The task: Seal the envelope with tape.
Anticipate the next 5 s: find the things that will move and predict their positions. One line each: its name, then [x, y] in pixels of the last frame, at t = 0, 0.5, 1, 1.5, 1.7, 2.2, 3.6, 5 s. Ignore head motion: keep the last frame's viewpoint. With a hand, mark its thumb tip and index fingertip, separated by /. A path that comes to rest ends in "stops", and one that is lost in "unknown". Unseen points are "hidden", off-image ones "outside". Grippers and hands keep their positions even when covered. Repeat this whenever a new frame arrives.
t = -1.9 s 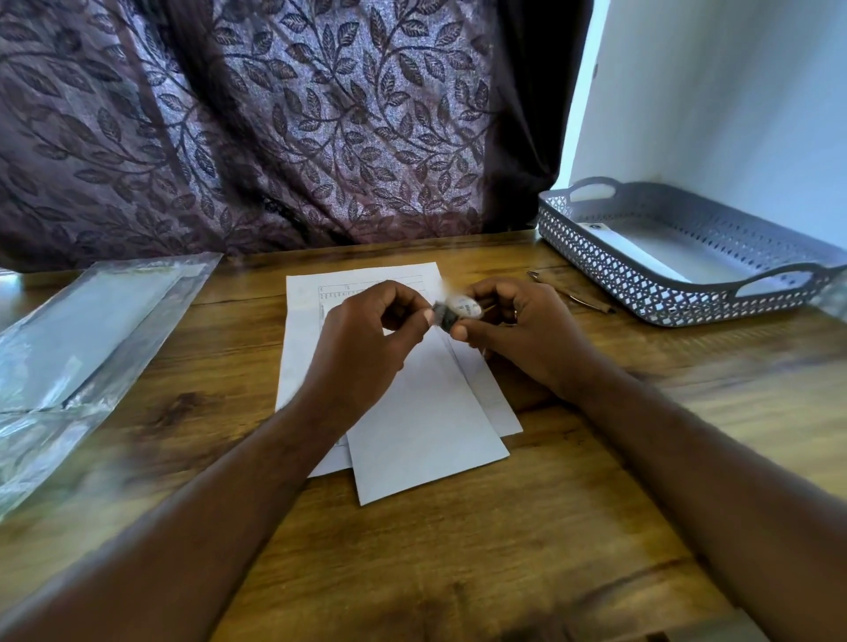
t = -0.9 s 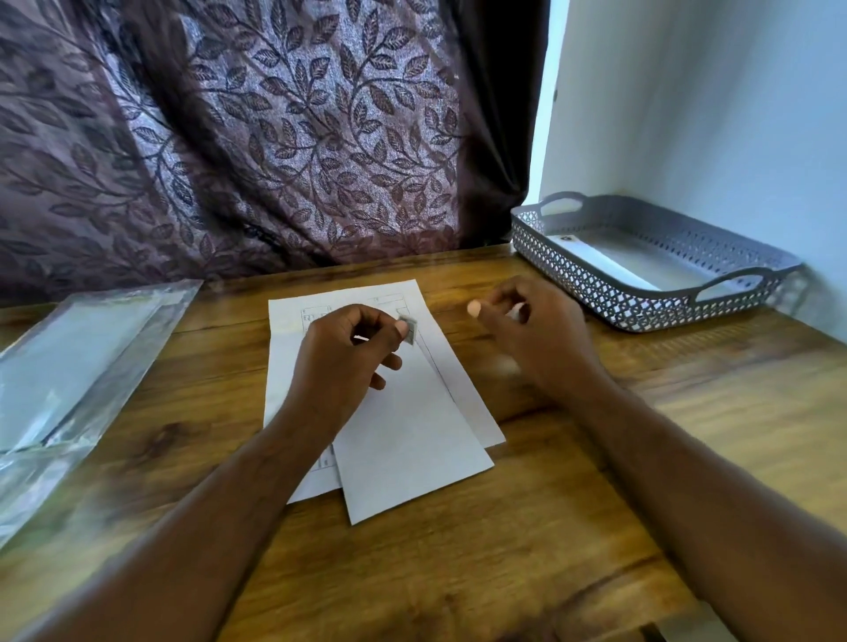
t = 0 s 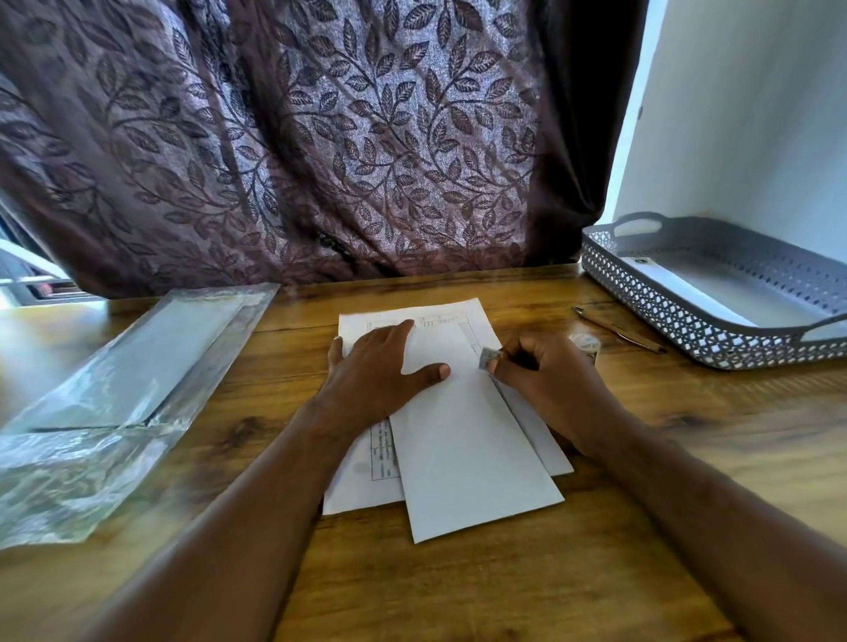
small piece of patterned tape: [488, 359] [488, 351] [464, 347] [463, 353] [464, 354] [470, 356] [470, 355] [452, 326]
long white envelope: [462, 426] [472, 471] [477, 469] [477, 468] [476, 468] [471, 472] [470, 473] [478, 446]
left hand: [445, 363]/[410, 318] [471, 404]/[441, 352] [458, 381]/[443, 343] [458, 381]/[443, 338] [459, 381]/[454, 339] [460, 380]/[457, 350] [468, 379]/[454, 355] [407, 325]/[423, 317]
right hand: [486, 360]/[496, 370] [497, 332]/[486, 352] [463, 340]/[482, 355] [460, 349]/[481, 356] [461, 349]/[481, 355] [471, 346]/[495, 348] [483, 337]/[497, 345] [471, 357]/[477, 340]

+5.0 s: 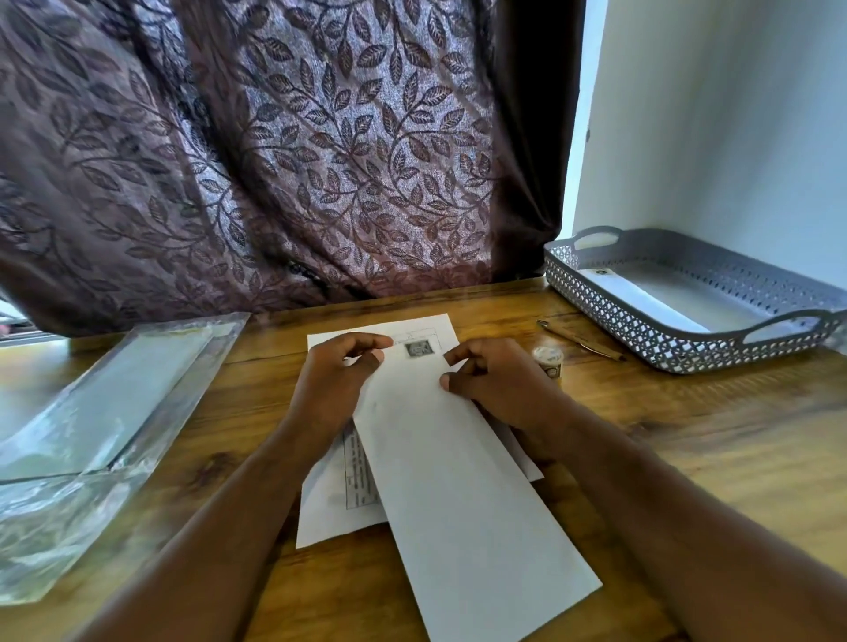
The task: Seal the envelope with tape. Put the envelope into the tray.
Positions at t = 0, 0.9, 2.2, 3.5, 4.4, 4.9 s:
small piece of patterned tape: [420, 348] [395, 349] [352, 246] hidden hidden hidden
long white envelope: [450, 466] [461, 473] [397, 347] [668, 288] [641, 301] [641, 301]
printed sheet of paper: [351, 477] [351, 477] [351, 477] [351, 477] [351, 477] [396, 409]
left hand: [375, 350]/[390, 341] [387, 364]/[393, 364] [366, 338]/[361, 321] [557, 435]/[556, 416] [543, 439]/[557, 423] [335, 323]/[348, 338]
right hand: [439, 377]/[445, 360] [430, 380]/[428, 362] [450, 356]/[448, 351] [752, 287]/[741, 292] [616, 274]/[601, 268] [423, 392]/[419, 363]

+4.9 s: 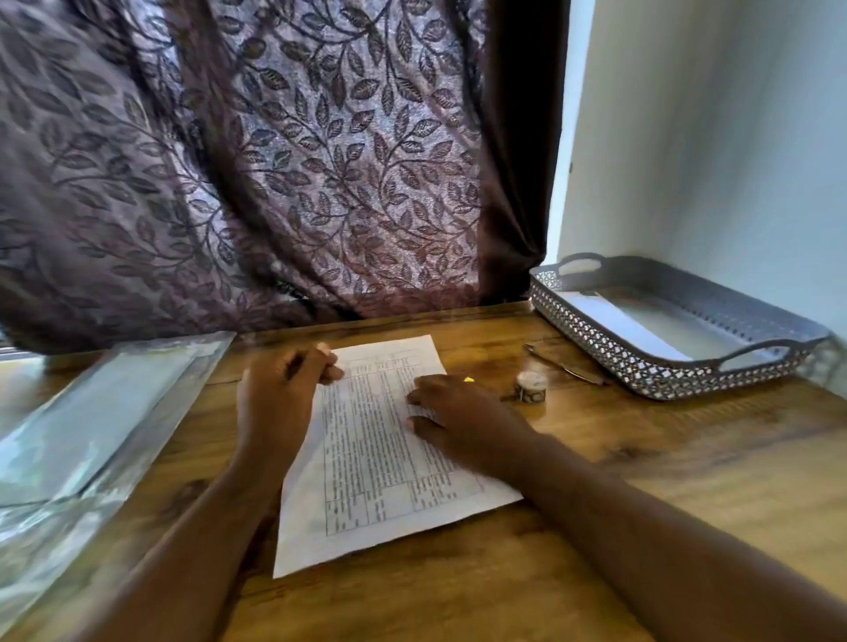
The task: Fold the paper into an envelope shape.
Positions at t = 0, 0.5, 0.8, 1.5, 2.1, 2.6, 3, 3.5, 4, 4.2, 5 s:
printed sheet of paper: [381, 434] [380, 447] [385, 438] [376, 457] [390, 466] [409, 475] [362, 481] [344, 493] [374, 465] [374, 449] [377, 432]
left hand: [321, 347]/[334, 362] [305, 378]/[273, 346] [294, 368]/[293, 356] [273, 369]/[289, 367] [324, 390]/[320, 375] [363, 377]/[365, 375] [323, 375]/[324, 379] [368, 374]/[371, 378] [296, 371]/[297, 376] [290, 362]/[289, 367] [304, 381]/[309, 356]
right hand: [409, 417]/[406, 387] [409, 420]/[405, 393] [435, 373]/[447, 332] [446, 362]/[430, 367] [436, 363]/[439, 345] [392, 369]/[385, 373] [427, 367]/[429, 372] [404, 372]/[403, 373] [436, 351]/[437, 356] [434, 355]/[432, 349] [444, 362]/[433, 346]

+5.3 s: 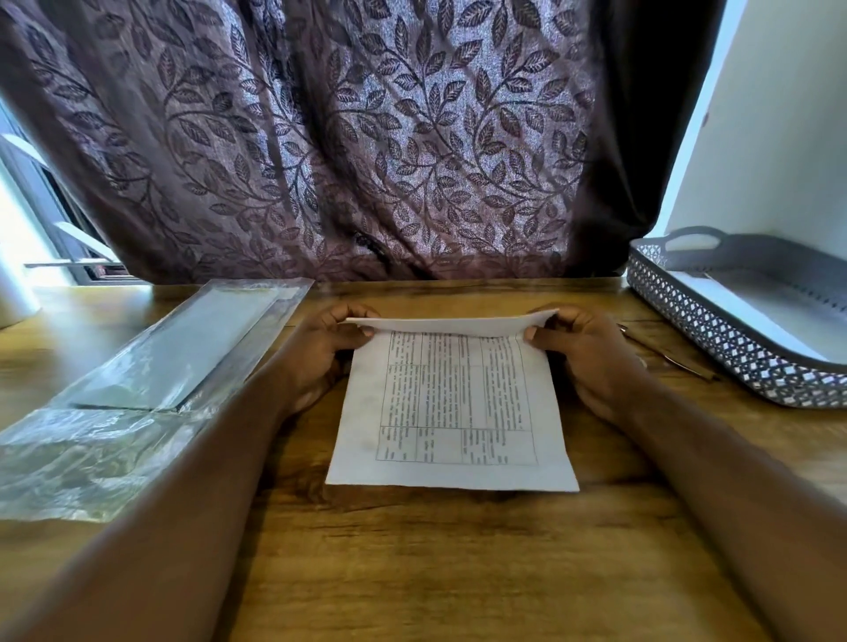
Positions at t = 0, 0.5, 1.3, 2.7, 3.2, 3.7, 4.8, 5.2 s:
printed sheet of paper: [453, 394] [460, 406] [463, 420] [457, 377] [465, 352] [454, 364] [466, 379] [456, 372]
left hand: [371, 333]/[382, 322] [394, 348]/[399, 332] [413, 346]/[418, 346] [368, 317]/[370, 320] [380, 327]/[390, 310] [387, 343]/[389, 327] [420, 333]/[423, 335] [401, 329]/[404, 327]
right hand: [528, 333]/[518, 323] [520, 343]/[513, 335] [486, 343]/[487, 355] [518, 328]/[524, 316] [539, 326]/[527, 309] [521, 337]/[514, 331] [482, 325]/[481, 338] [516, 325]/[511, 331]

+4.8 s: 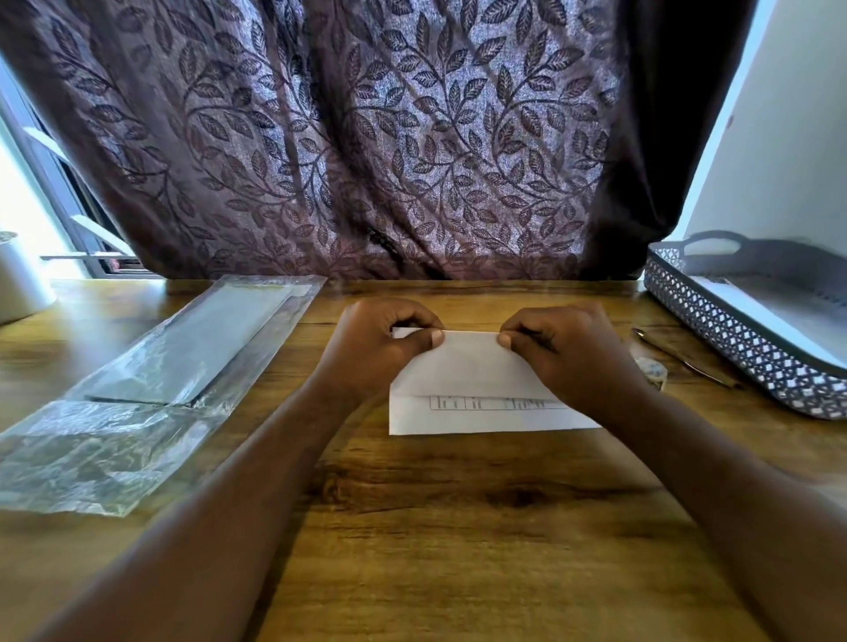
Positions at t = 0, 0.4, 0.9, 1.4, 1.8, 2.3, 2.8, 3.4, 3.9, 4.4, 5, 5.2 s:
printed sheet of paper: [483, 381] [474, 374] [462, 376] [349, 390] [453, 391] [471, 367] [476, 341] [484, 303] [491, 303] [554, 295] [507, 306] [492, 314]
left hand: [437, 333]/[440, 335] [418, 329]/[421, 327] [404, 336]/[406, 338] [486, 348]/[484, 348] [448, 340]/[452, 344] [393, 331]/[398, 337] [408, 336]/[419, 319] [403, 332]/[420, 311] [425, 327]/[426, 306] [481, 328]/[472, 302] [446, 332]/[445, 302] [433, 332]/[432, 307]
right hand: [502, 327]/[498, 340] [534, 327]/[529, 333] [547, 330]/[539, 331] [492, 347]/[493, 345] [515, 338]/[516, 342] [551, 320]/[550, 327] [562, 305]/[561, 314] [532, 330]/[524, 308] [546, 308]/[530, 307] [534, 308]/[507, 298] [573, 292]/[544, 291] [562, 304]/[541, 304]

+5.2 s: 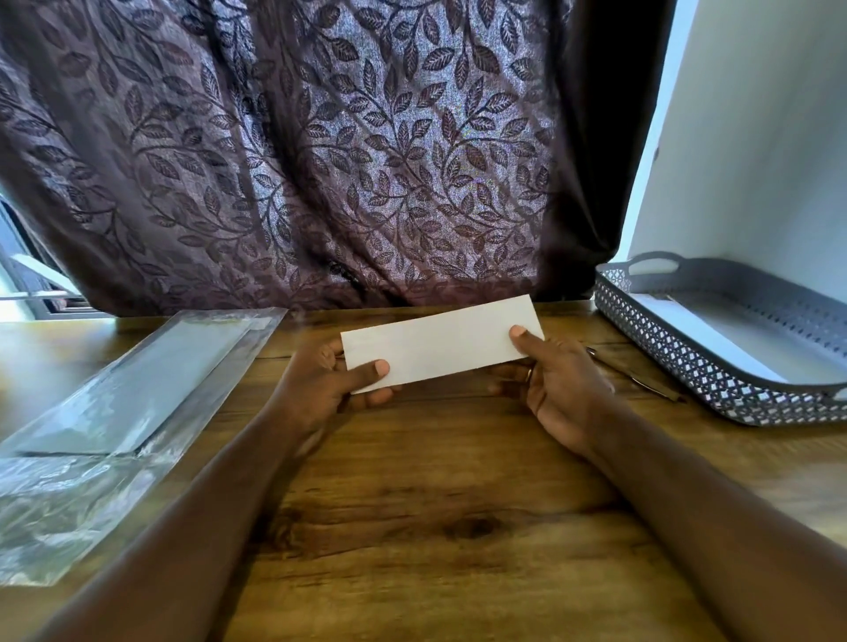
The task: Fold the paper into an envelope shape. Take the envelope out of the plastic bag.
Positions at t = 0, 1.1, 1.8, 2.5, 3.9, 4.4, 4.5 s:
printed sheet of paper: [442, 344] [397, 327] [422, 342] [421, 398] [404, 403] stops
clear plastic bag of envelopes: [132, 418] [132, 418] [132, 418] [132, 418] [120, 409] [116, 403] [116, 399]
left hand: [388, 363]/[387, 338] [372, 324]/[367, 311] [342, 335]/[341, 327] [330, 371]/[342, 369] outside outside outside
right hand: [512, 330]/[493, 330] [475, 347]/[454, 352] [501, 335]/[482, 340] [493, 385]/[500, 349] outside/[33, 463] [16, 509]/[19, 481] outside/[14, 472]

